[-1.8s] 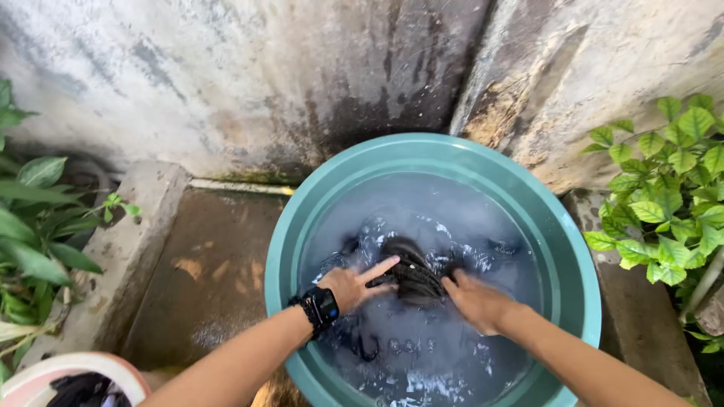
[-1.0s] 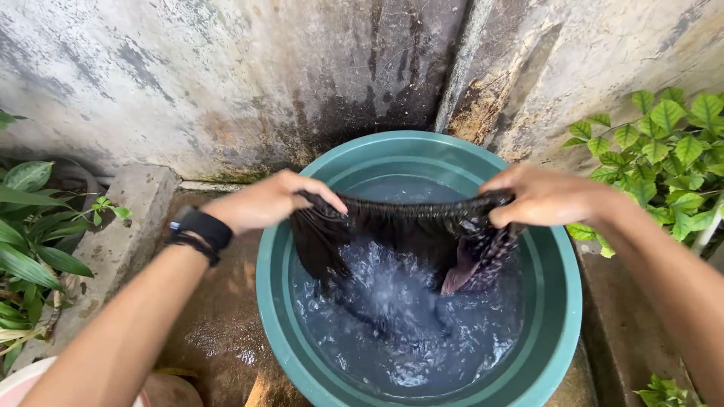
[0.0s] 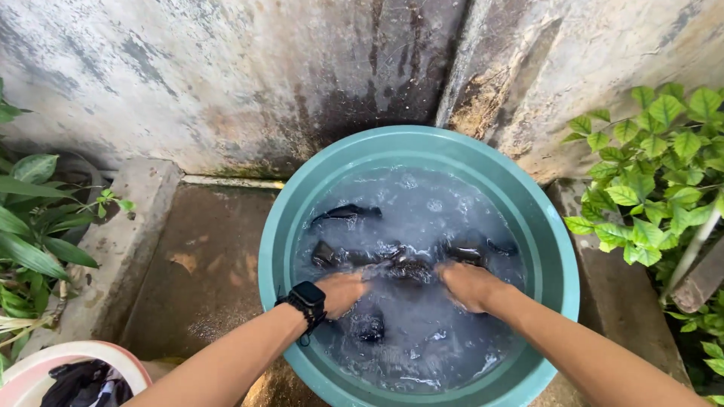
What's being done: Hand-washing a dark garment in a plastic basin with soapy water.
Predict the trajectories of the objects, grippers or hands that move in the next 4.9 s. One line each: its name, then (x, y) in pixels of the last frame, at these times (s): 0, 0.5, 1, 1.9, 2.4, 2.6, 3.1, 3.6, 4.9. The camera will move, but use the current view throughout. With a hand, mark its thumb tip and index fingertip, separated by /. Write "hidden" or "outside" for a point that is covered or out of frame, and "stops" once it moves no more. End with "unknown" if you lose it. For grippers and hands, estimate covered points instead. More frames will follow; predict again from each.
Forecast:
dark brown shorts with elastic waistband: (402, 262) (426, 264) (419, 212) (371, 253) (395, 249) (399, 242) (410, 241) (413, 160) (444, 171)
left hand: (344, 298)/(370, 287) (351, 291)/(365, 287) (308, 160)/(312, 163) (352, 274)/(362, 268) (322, 228)/(326, 211) (340, 222)/(333, 209) (417, 120)/(409, 154) (384, 30)/outside (425, 22)/(389, 15)
right hand: (453, 291)/(441, 275) (449, 299)/(444, 278) (548, 164)/(534, 150) (436, 267)/(441, 269) (467, 233)/(477, 229) (461, 207)/(475, 200) (448, 122)/(445, 157) outside (490, 49)/outside

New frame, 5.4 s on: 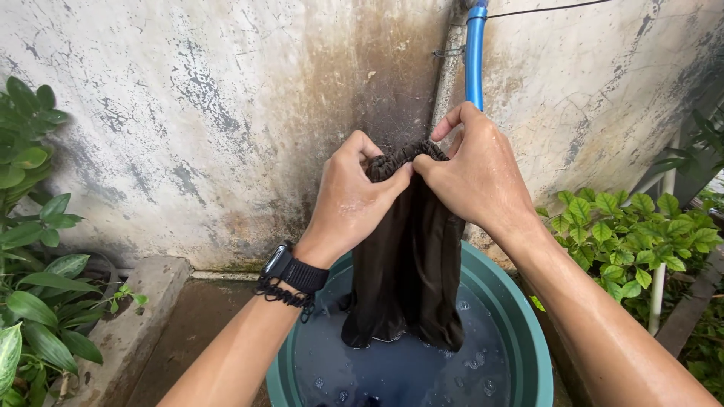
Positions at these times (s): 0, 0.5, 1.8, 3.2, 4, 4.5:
dark brown shorts with elastic waistband: (407, 251) (394, 253) (394, 269) (411, 298) (430, 262) (428, 263)
left hand: (409, 168)/(377, 165) (420, 152)/(398, 151) (403, 178)/(405, 154) (387, 203)/(383, 173) (416, 274)/(420, 238) (356, 238)/(372, 249)
right hand: (422, 162)/(447, 140) (432, 115)/(432, 135) (391, 316)/(374, 323) (442, 349)/(397, 382) (475, 213)/(413, 229) (427, 269)/(414, 267)

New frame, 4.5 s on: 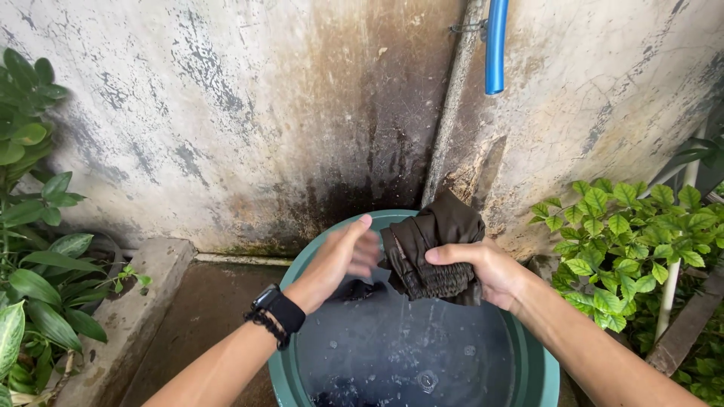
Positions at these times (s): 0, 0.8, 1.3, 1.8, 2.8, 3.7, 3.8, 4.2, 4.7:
dark brown shorts with elastic waistband: (436, 249) (406, 256) (436, 276) (413, 241) (406, 222) (406, 260) (411, 270) (405, 274) (402, 259)
left hand: (363, 222)/(378, 233) (396, 195)/(386, 170) (390, 286)/(417, 250) (392, 361)/(389, 352) (368, 240)/(355, 193) (359, 233)/(370, 235) (372, 260)/(376, 246) (356, 270)/(365, 242) (345, 244)/(362, 239)
right hand: (434, 255)/(422, 253) (411, 322)/(403, 273) (434, 261)/(405, 220) (431, 222)/(401, 199) (470, 233)/(455, 197) (465, 255)/(453, 246) (465, 265)/(458, 247) (465, 278)/(462, 237) (468, 268)/(449, 245)

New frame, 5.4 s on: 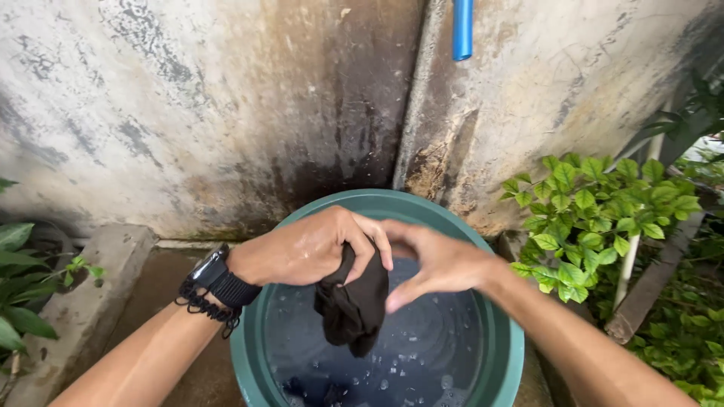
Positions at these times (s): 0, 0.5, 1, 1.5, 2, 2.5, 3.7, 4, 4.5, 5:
dark brown shorts with elastic waistband: (354, 294) (398, 268) (378, 270) (349, 264) (373, 266) (374, 273) (354, 327) (354, 332) (361, 236) (361, 235)
left hand: (335, 264)/(338, 276) (350, 256)/(347, 185) (382, 302)/(375, 272) (368, 258)/(369, 249) (358, 271)/(358, 260) (352, 282)/(349, 280) (387, 315)/(358, 304) (390, 323)/(370, 309) (374, 235)/(365, 240) (374, 219)/(373, 229)
right hand: (386, 300)/(368, 248) (372, 259)/(374, 246) (364, 292)/(355, 236) (388, 262)/(340, 296) (379, 303)/(389, 300) (396, 291)/(410, 285) (392, 268)/(396, 261) (379, 259)/(387, 256) (385, 214)/(384, 155) (376, 265)/(369, 251)

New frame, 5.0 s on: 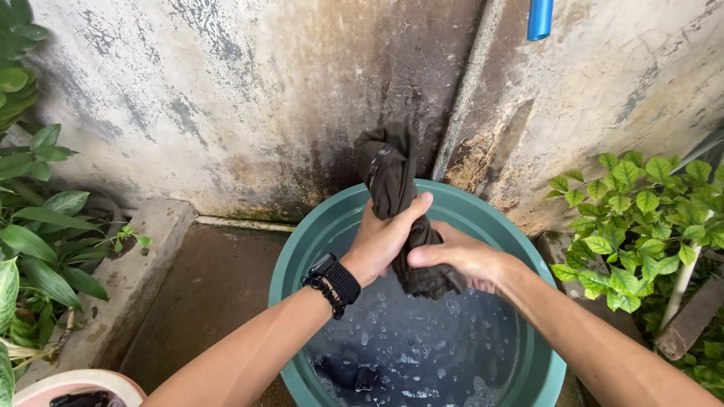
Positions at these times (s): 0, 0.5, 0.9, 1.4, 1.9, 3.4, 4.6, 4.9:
dark brown shorts with elastic waistband: (405, 215) (424, 253) (408, 260) (423, 252) (398, 295) (439, 286) (412, 245) (371, 254)
left hand: (425, 198)/(419, 209) (406, 277)/(364, 197) (401, 245)/(408, 234) (402, 259)/(398, 254) (416, 266)/(407, 265) (407, 290)/(422, 256) (396, 251)/(398, 247) (400, 242)/(399, 245)
right hand: (420, 248)/(408, 232) (426, 265)/(426, 259) (413, 276)/(404, 264) (426, 284)/(427, 259) (439, 243)/(437, 231) (475, 208)/(428, 248) (428, 241)/(423, 224) (430, 241)/(435, 235)

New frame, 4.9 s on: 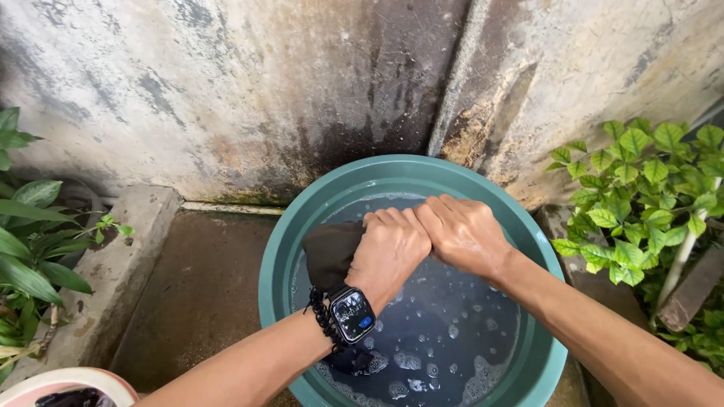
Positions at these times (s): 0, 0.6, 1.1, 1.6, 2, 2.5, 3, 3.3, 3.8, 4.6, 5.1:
dark brown shorts with elastic waistband: (362, 243) (411, 237) (404, 286) (402, 266) (309, 258) outside outside outside stops
dark navy garment: (351, 361) (351, 361) (351, 361) (351, 361) (351, 361) (351, 361) (351, 361) (351, 361) (351, 361) (383, 305) (343, 289)
left hand: (392, 230)/(391, 233) (409, 250)/(396, 225) (449, 298)/(425, 290) (423, 291)/(423, 280) (281, 295)/(286, 235) outside outside (55, 380)/(44, 368) (364, 332)/(370, 293) (352, 298)/(352, 289) (355, 229)/(367, 206)
right hand: (424, 227)/(429, 221) (445, 232)/(434, 210) (420, 195)/(431, 201) (433, 236)/(436, 209) (362, 271)/(341, 210) (123, 365)/(72, 320) outside/(45, 375) (202, 277)/(182, 243) (436, 299)/(419, 275) (425, 275)/(432, 262) (386, 278)/(379, 250)

